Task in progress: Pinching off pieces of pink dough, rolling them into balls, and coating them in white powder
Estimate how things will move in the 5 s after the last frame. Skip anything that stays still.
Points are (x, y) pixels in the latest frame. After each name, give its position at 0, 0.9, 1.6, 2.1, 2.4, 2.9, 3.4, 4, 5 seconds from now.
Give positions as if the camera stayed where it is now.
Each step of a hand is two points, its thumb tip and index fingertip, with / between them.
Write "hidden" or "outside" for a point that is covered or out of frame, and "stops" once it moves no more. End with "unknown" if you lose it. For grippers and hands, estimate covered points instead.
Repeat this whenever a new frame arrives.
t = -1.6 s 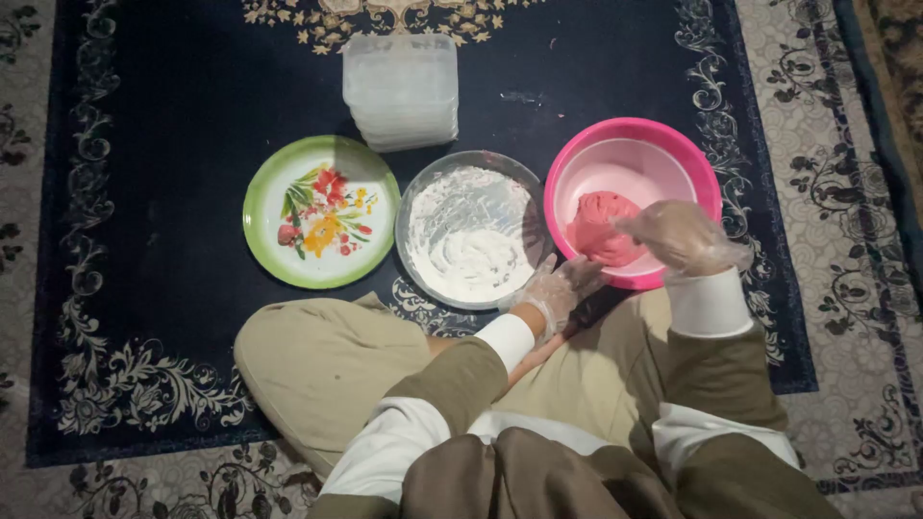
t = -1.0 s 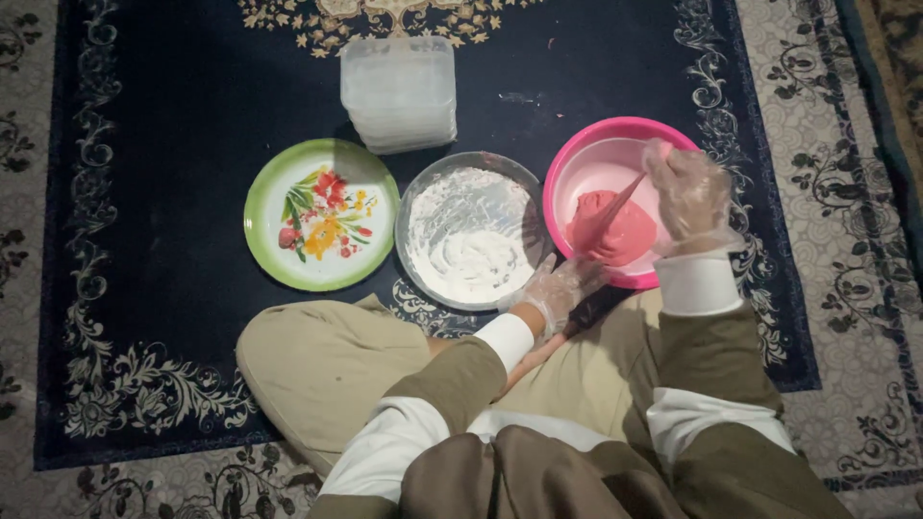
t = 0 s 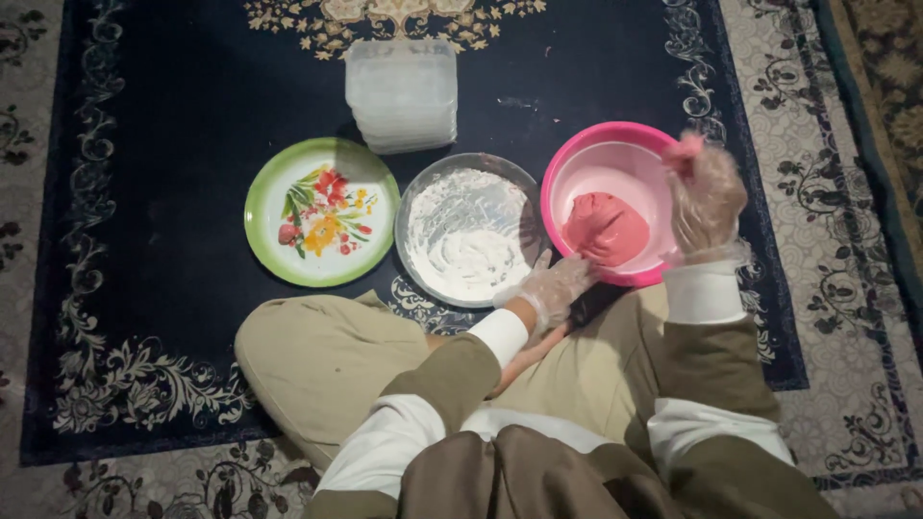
small piece of pink dough: (685, 148) (456, 263) (430, 264) (440, 261) (437, 259) (432, 250) (450, 258) (463, 262) (470, 261)
left hand: (565, 300)/(596, 274) (470, 273)/(465, 260) (441, 262)/(432, 260) (439, 250)/(442, 249) (440, 251)/(438, 248) (428, 242)/(430, 245) (447, 255)/(455, 255) (463, 251)/(473, 267) (453, 275)/(463, 261)
right hand: (655, 162)/(663, 152) (478, 247)/(468, 266) (488, 304)/(490, 297) (463, 300)/(474, 299) (451, 274)/(461, 271) (414, 304)/(421, 296) (460, 258)/(470, 245) (463, 261)/(459, 261) (481, 241)/(472, 243)

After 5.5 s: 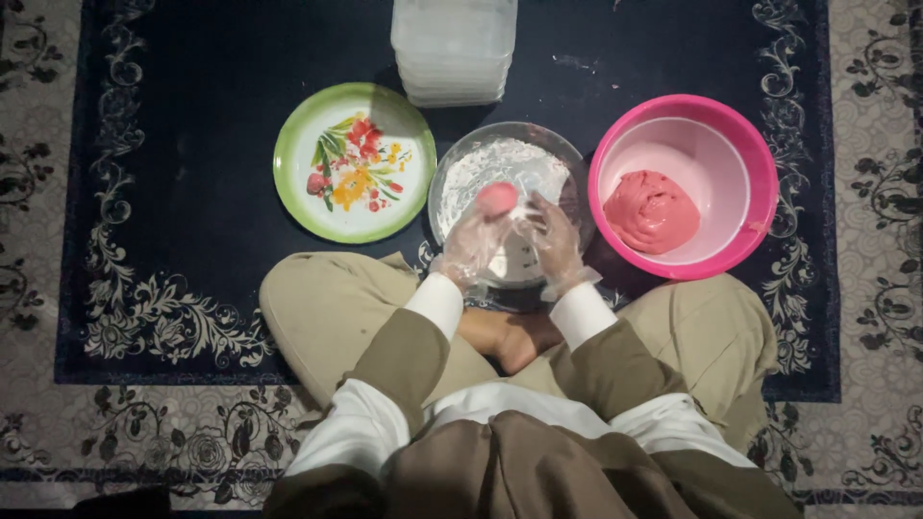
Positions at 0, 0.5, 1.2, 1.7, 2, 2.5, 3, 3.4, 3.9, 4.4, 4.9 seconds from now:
small piece of pink dough: (498, 198) (470, 170) (458, 160) (453, 161) (473, 154) (506, 230) (515, 236) (506, 233) (510, 244) (514, 242) (505, 242)
left hand: (484, 201)/(500, 189) (473, 188)/(457, 175) (450, 166)/(444, 147) (461, 164)/(438, 157) (465, 161)/(467, 144) (527, 239)/(512, 222) (517, 241)/(510, 225) (520, 236)/(512, 230) (508, 243)/(506, 233) (523, 248)/(521, 240) (523, 242)/(513, 236)
right hand: (517, 223)/(530, 194) (515, 245)/(509, 221) (504, 273)/(499, 246) (501, 254)/(501, 251) (488, 271)/(500, 256) (528, 223)/(532, 206) (539, 223)/(535, 217) (513, 237)/(515, 224) (525, 241)/(524, 252) (554, 219)/(555, 231) (533, 246)/(520, 238)

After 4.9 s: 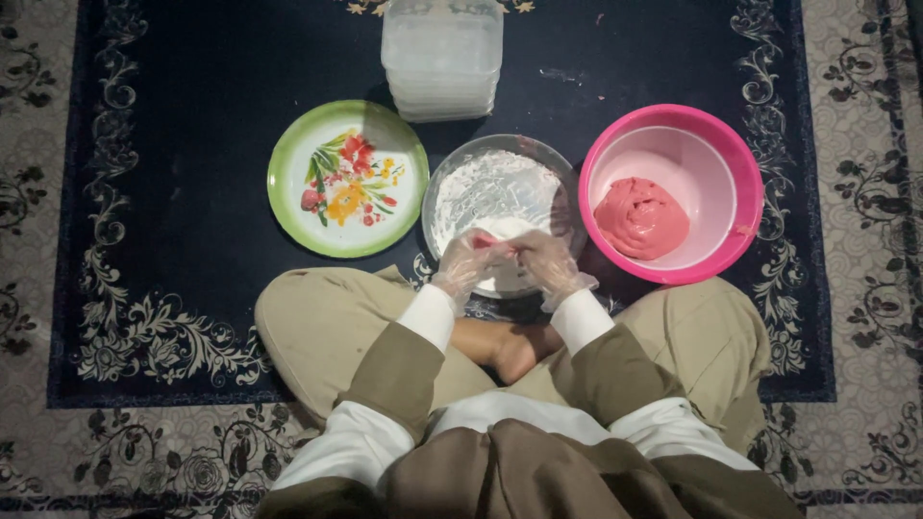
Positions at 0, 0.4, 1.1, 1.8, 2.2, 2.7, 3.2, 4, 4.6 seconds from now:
right hand: (521, 250)/(508, 242) (511, 267)/(510, 272) (563, 214)/(553, 216) (520, 267)/(522, 271) (537, 250)/(530, 259) (542, 228)/(536, 223) (511, 258)/(516, 256) (519, 244)/(515, 243) (517, 274)/(517, 271)

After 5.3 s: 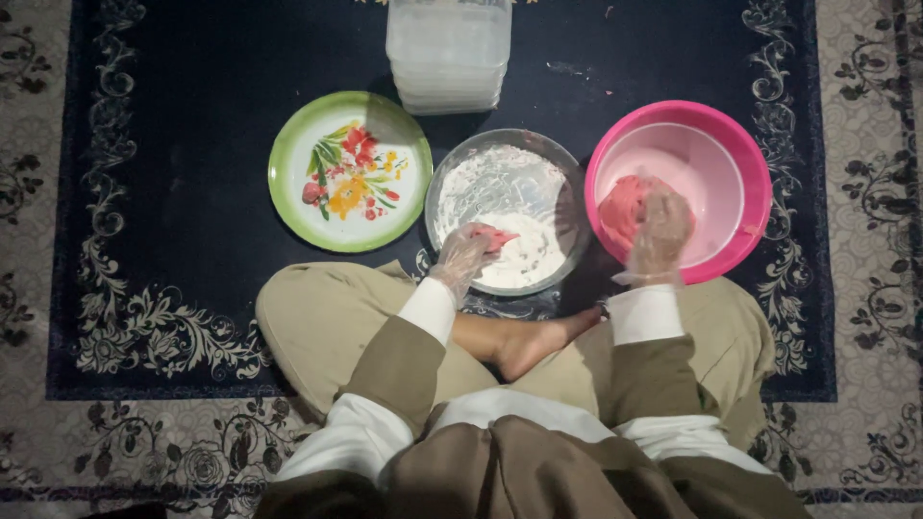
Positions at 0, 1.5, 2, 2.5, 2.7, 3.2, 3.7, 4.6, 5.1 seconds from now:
small piece of pink dough: (492, 238) (518, 235) (534, 237) (503, 219) (493, 221) (521, 226) (511, 235) (525, 242) (531, 239)
left hand: (494, 237)/(498, 228) (504, 234)/(516, 222) (519, 243)/(531, 232) (507, 229)/(512, 225) (492, 216)/(500, 219) (503, 232)/(508, 224) (515, 249)/(508, 237) (516, 239)/(523, 234) (523, 243)/(526, 237)
right hand: (637, 205)/(646, 190) (523, 233)/(526, 227) (536, 232)/(547, 225) (499, 261)/(500, 239) (501, 253)/(493, 249) (518, 224)/(521, 220) (521, 229)/(522, 220) (530, 225)/(524, 235) (549, 211)/(540, 225)

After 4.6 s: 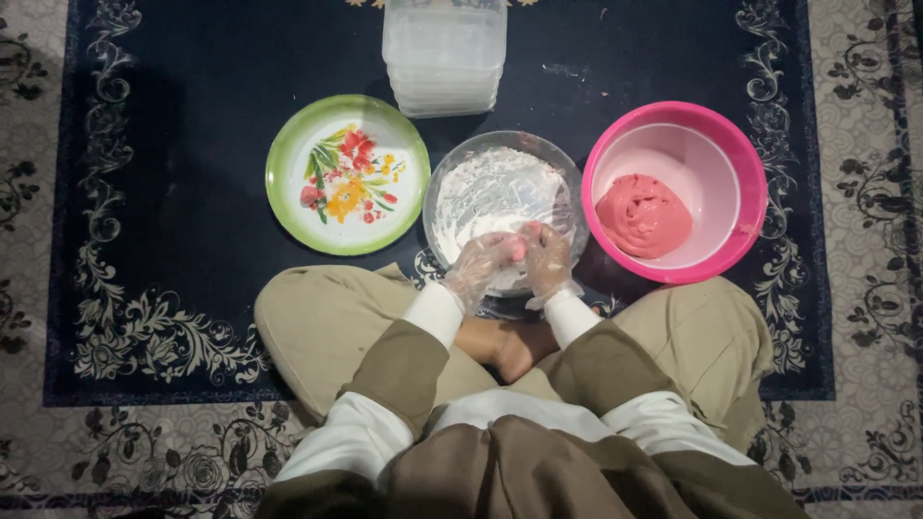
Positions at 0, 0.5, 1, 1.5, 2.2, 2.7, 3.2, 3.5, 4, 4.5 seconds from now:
small piece of pink dough: (522, 244) (528, 241) (538, 236) (530, 240) (502, 228) (508, 229) (514, 232) (507, 236) (508, 242) (506, 247)
left hand: (513, 241)/(520, 236) (520, 246)/(523, 239) (518, 243)/(522, 240) (516, 235)/(527, 235) (493, 228)/(497, 226) (507, 237)/(502, 223) (513, 233)/(509, 230) (510, 234)/(507, 241) (497, 240)/(501, 243) (495, 234)/(498, 247)
right hand: (527, 227)/(522, 236) (546, 213)/(537, 227) (569, 212)/(561, 219) (552, 219)/(553, 227) (483, 255)/(501, 229) (537, 234)/(529, 230) (524, 230)/(523, 233) (535, 225)/(525, 218) (510, 239)/(514, 237) (515, 229)/(509, 233)

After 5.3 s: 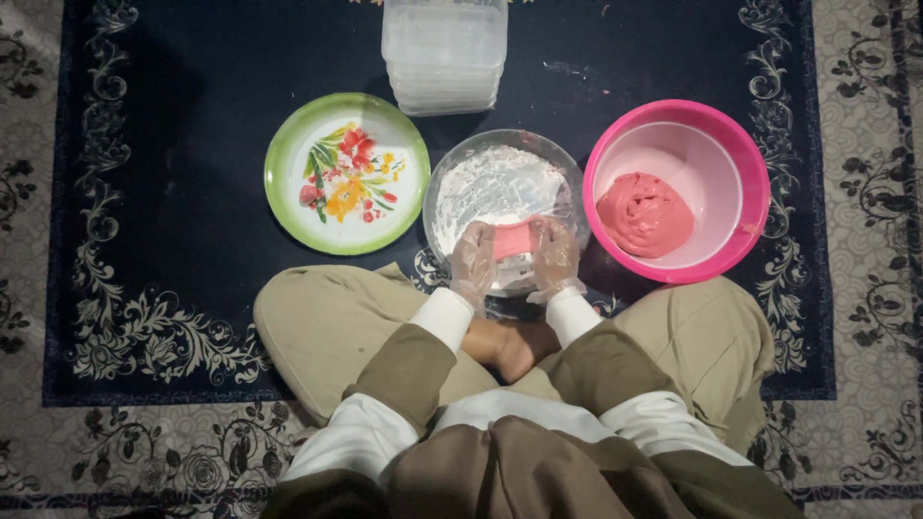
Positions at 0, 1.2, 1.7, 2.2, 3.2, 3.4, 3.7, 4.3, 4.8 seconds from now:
small piece of pink dough: (512, 239) (528, 246) (489, 225) (510, 226) (506, 232) (510, 241) (509, 240) (519, 240) (526, 236)
left hand: (489, 224)/(494, 234) (513, 253)/(514, 240) (507, 218)/(502, 223) (471, 239)/(480, 233) (500, 227)/(502, 225) (511, 232)/(508, 230) (517, 244)/(510, 236) stops
right hand: (539, 213)/(533, 218) (539, 224)/(540, 232) (483, 262)/(488, 231) (564, 249)/(545, 227) (542, 217)/(532, 218) (517, 231)/(516, 228) (517, 225)/(519, 227) (532, 214)/(537, 216) (550, 210)/(553, 213)

